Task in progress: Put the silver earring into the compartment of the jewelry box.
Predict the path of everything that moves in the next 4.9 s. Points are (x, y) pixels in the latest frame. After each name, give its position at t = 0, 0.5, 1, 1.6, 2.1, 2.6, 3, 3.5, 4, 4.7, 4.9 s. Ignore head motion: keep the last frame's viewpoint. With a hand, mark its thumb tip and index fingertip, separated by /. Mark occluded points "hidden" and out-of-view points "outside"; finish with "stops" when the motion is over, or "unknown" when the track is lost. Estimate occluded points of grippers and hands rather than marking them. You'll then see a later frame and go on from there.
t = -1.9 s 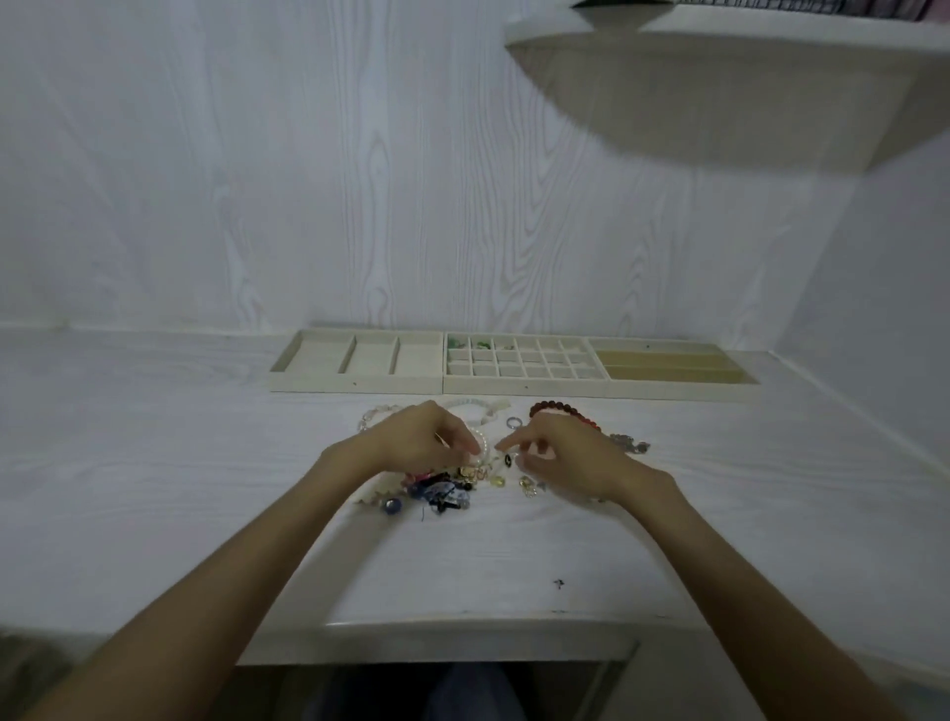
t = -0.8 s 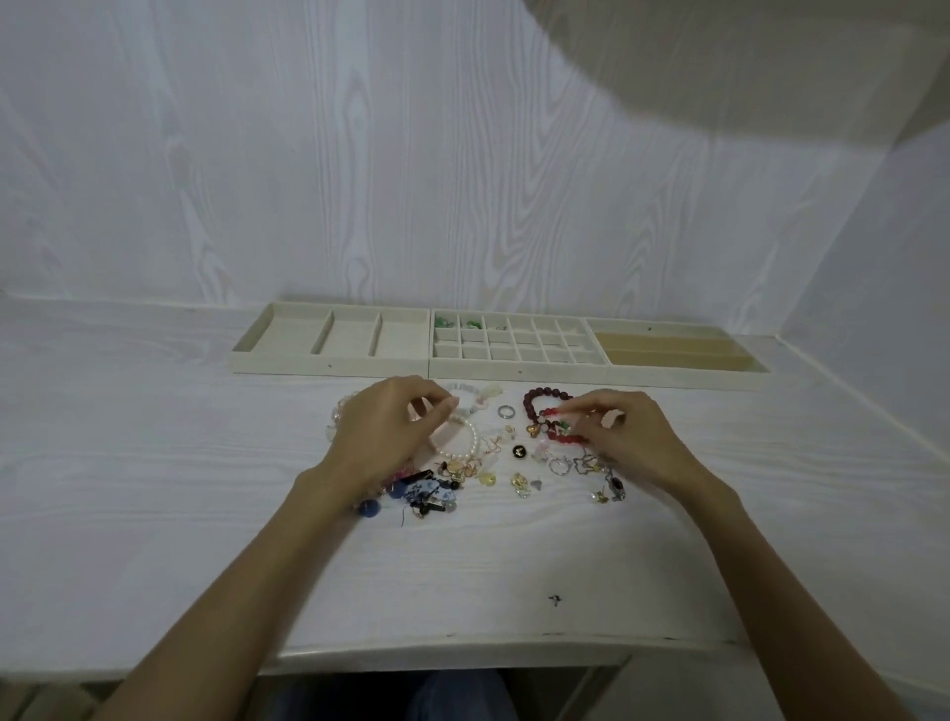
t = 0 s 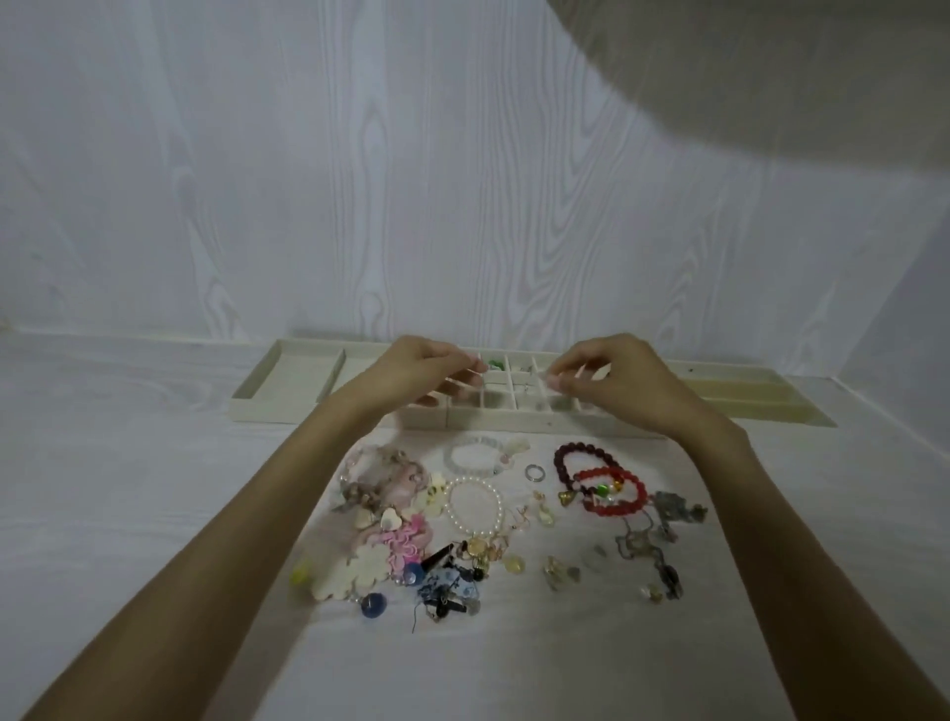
small silver earring: (546, 376) (513, 324) (525, 331) (534, 346) (523, 362) (521, 367) (521, 367) hidden hidden hidden (519, 367)
left hand: (473, 351)/(488, 371) (518, 310)/(519, 341) (528, 327)/(520, 345) (531, 349)/(523, 345) (523, 363)/(517, 370) (501, 344)/(518, 360) (503, 350)/(523, 364) (503, 342)/(519, 357) (506, 345)/(518, 366) (509, 349)/(523, 364) (508, 342)/(521, 358)
right hand: (545, 378)/(544, 376) (511, 321)/(513, 319) (528, 313)/(524, 325) (536, 339)/(534, 339) (520, 352)/(527, 356) (561, 342)/(530, 348) (553, 346)/(523, 359) (545, 354)/(512, 363) (540, 356)/(519, 362) (538, 353)/(513, 360) (548, 349)/(517, 359)

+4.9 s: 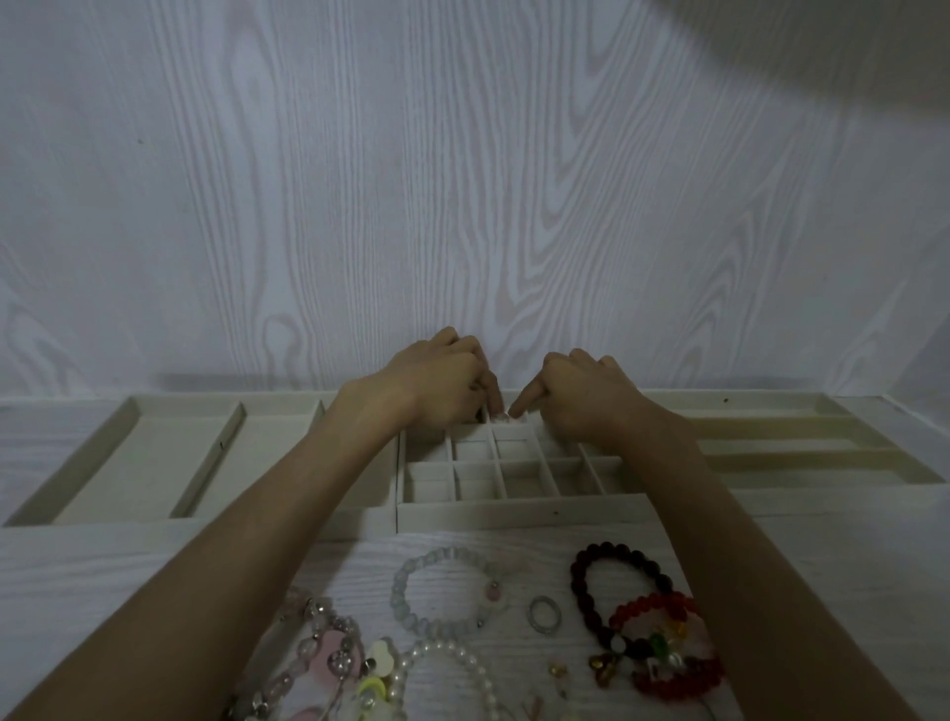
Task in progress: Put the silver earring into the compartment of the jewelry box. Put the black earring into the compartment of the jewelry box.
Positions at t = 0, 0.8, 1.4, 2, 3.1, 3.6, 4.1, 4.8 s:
round black earring with gold trim: hidden outside outside hidden outside (607, 719) (493, 519) (425, 445)
left hand: (486, 383)/(505, 403) (468, 361)/(492, 374) (469, 646)/(518, 674) outside outside outside (505, 544)/(489, 537) (394, 473)/(405, 427)
right hand: (545, 392)/(500, 407) (567, 380)/(534, 392) (672, 675)/(614, 674) outside outside (649, 708)/(599, 684) (498, 513)/(498, 509) (430, 435)/(424, 440)

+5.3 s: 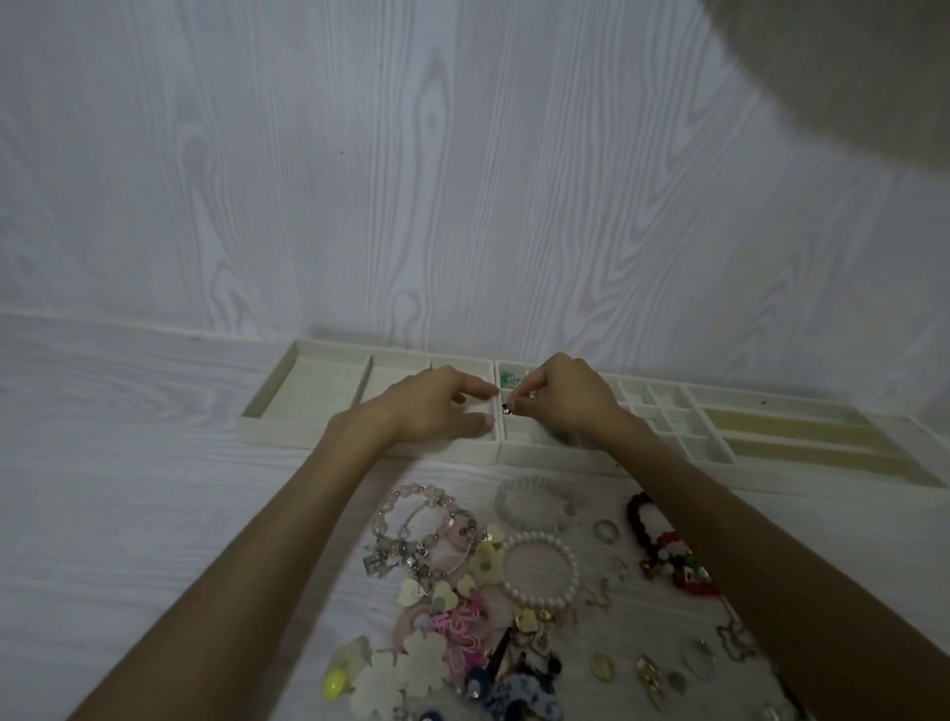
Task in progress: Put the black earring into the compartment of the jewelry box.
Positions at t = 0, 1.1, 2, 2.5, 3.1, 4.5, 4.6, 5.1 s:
round black earring with gold trim: (601, 666) (601, 666) (599, 667) (631, 584) (579, 390) (529, 395) (525, 399) (519, 407)
left hand: (495, 420)/(500, 388) (486, 463)/(501, 433) (515, 645)/(542, 622) (658, 625)/(657, 596) (589, 401)/(581, 390) (520, 397)/(512, 389) (514, 396)/(512, 390) (510, 398)/(506, 395)
right hand: (510, 401)/(505, 402) (599, 462)/(593, 462) (607, 689)/(600, 660) (643, 611)/(622, 625) (603, 395)/(590, 390) (535, 384)/(529, 389) (532, 386)/(526, 393) (528, 389)/(520, 397)

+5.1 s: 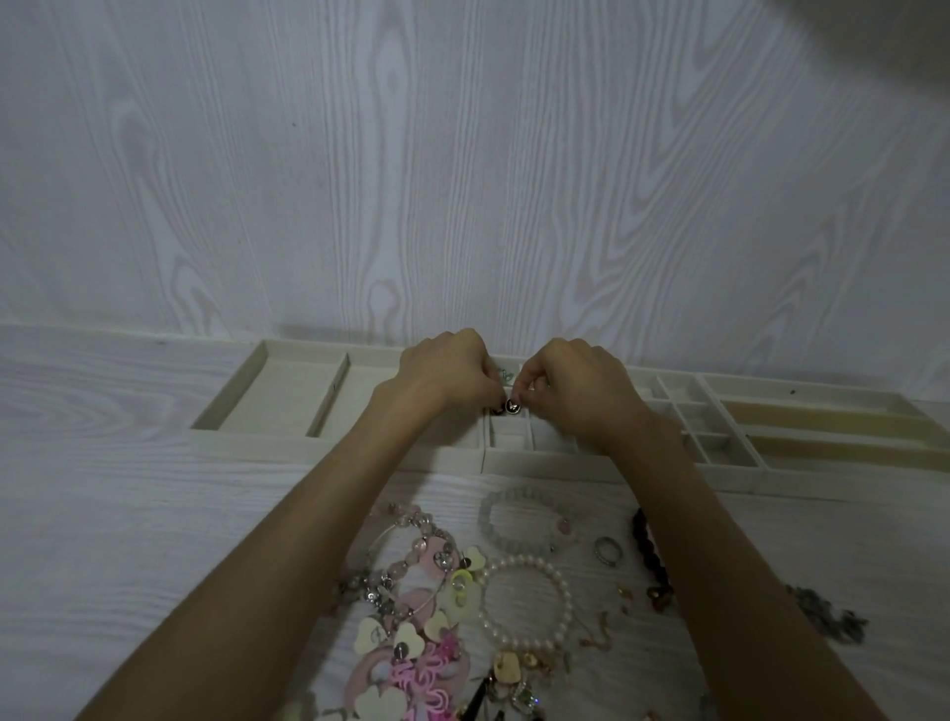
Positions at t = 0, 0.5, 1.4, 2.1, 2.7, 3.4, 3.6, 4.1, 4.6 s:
left hand: (502, 397)/(498, 393) (509, 398)/(502, 395) (504, 394)/(503, 391) (505, 381)/(473, 395) (508, 400)/(505, 393) (517, 400)/(489, 374) (513, 400)/(486, 378) (506, 405)/(488, 382) (504, 403)/(485, 388)
right hand: (520, 387)/(513, 395) (529, 380)/(509, 387) (541, 382)/(499, 403) (540, 380)/(501, 388) (510, 391)/(504, 394) (513, 384)/(519, 372) (525, 373)/(523, 366) (518, 391)/(519, 377) (523, 394)/(523, 377)

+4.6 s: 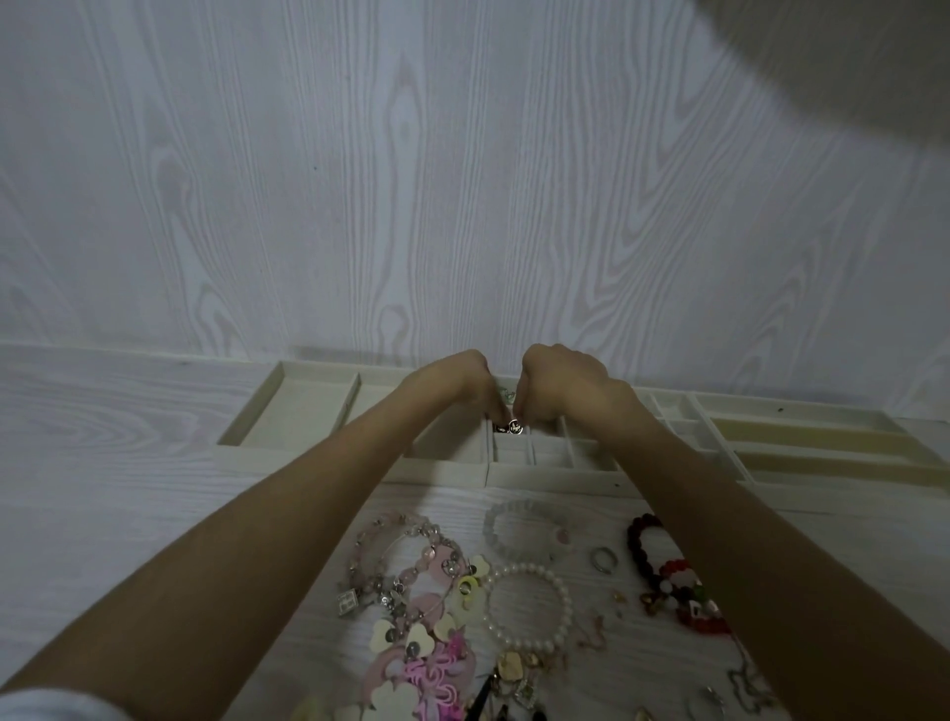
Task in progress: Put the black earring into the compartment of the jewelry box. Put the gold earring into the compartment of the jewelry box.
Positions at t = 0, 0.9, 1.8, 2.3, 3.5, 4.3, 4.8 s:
small gold earring: hidden outside outside outside (635, 647) (651, 658) (670, 668)
left hand: (506, 420)/(488, 406) (514, 404)/(484, 410) (498, 452)/(522, 469) (495, 623)/(524, 619) (656, 670)/(636, 656) (582, 682)/(594, 691) (582, 664)/(609, 631)
right hand: (524, 412)/(524, 396) (541, 407)/(507, 426) (626, 496)/(593, 520) outside/(625, 700) (649, 638)/(615, 601) (686, 673)/(660, 620) (698, 670)/(691, 619)

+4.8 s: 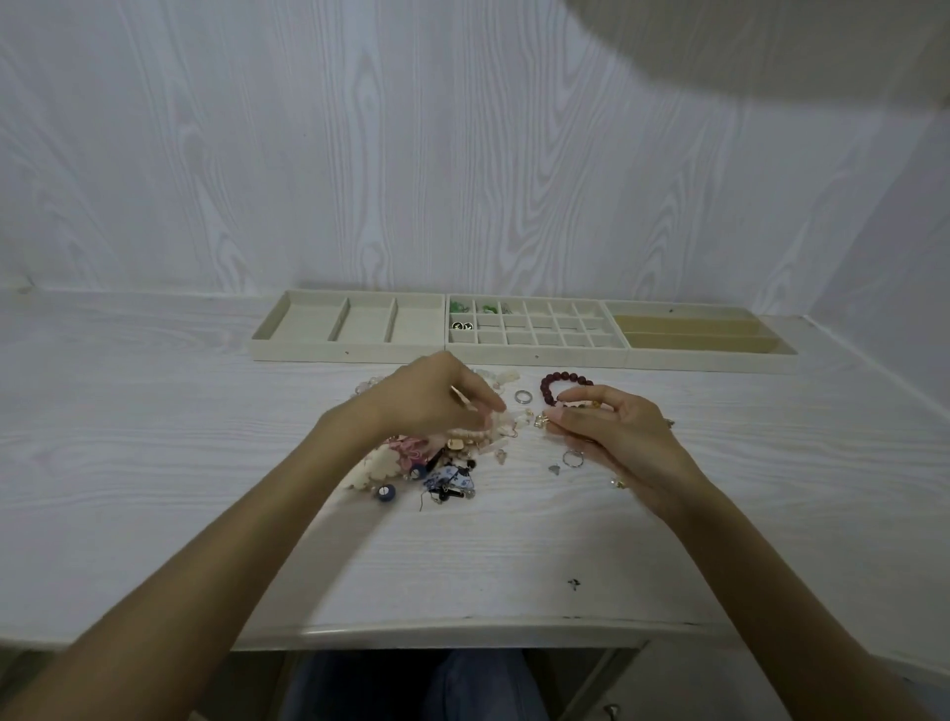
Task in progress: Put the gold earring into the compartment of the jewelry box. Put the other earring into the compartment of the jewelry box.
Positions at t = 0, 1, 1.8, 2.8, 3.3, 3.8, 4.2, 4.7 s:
small gold earring: (540, 421) (510, 355) (467, 316) (458, 341) (451, 336) hidden hidden hidden
small shiny metallic earring: hidden hidden hidden hidden hidden hidden (483, 449) (455, 439)
left hand: (490, 423)/(508, 409) (514, 354)/(512, 357) (450, 333)/(455, 313) (441, 340)/(448, 322) (430, 330)/(439, 308) (417, 405)/(437, 392) (461, 435)/(459, 429) (440, 425)/(448, 417)
right hand: (548, 409)/(554, 395) (510, 345)/(510, 343) (465, 309)/(464, 314) (450, 338)/(458, 341) (476, 311)/(489, 331) (523, 421)/(514, 422) (487, 460)/(475, 445) (452, 433)/(444, 424)

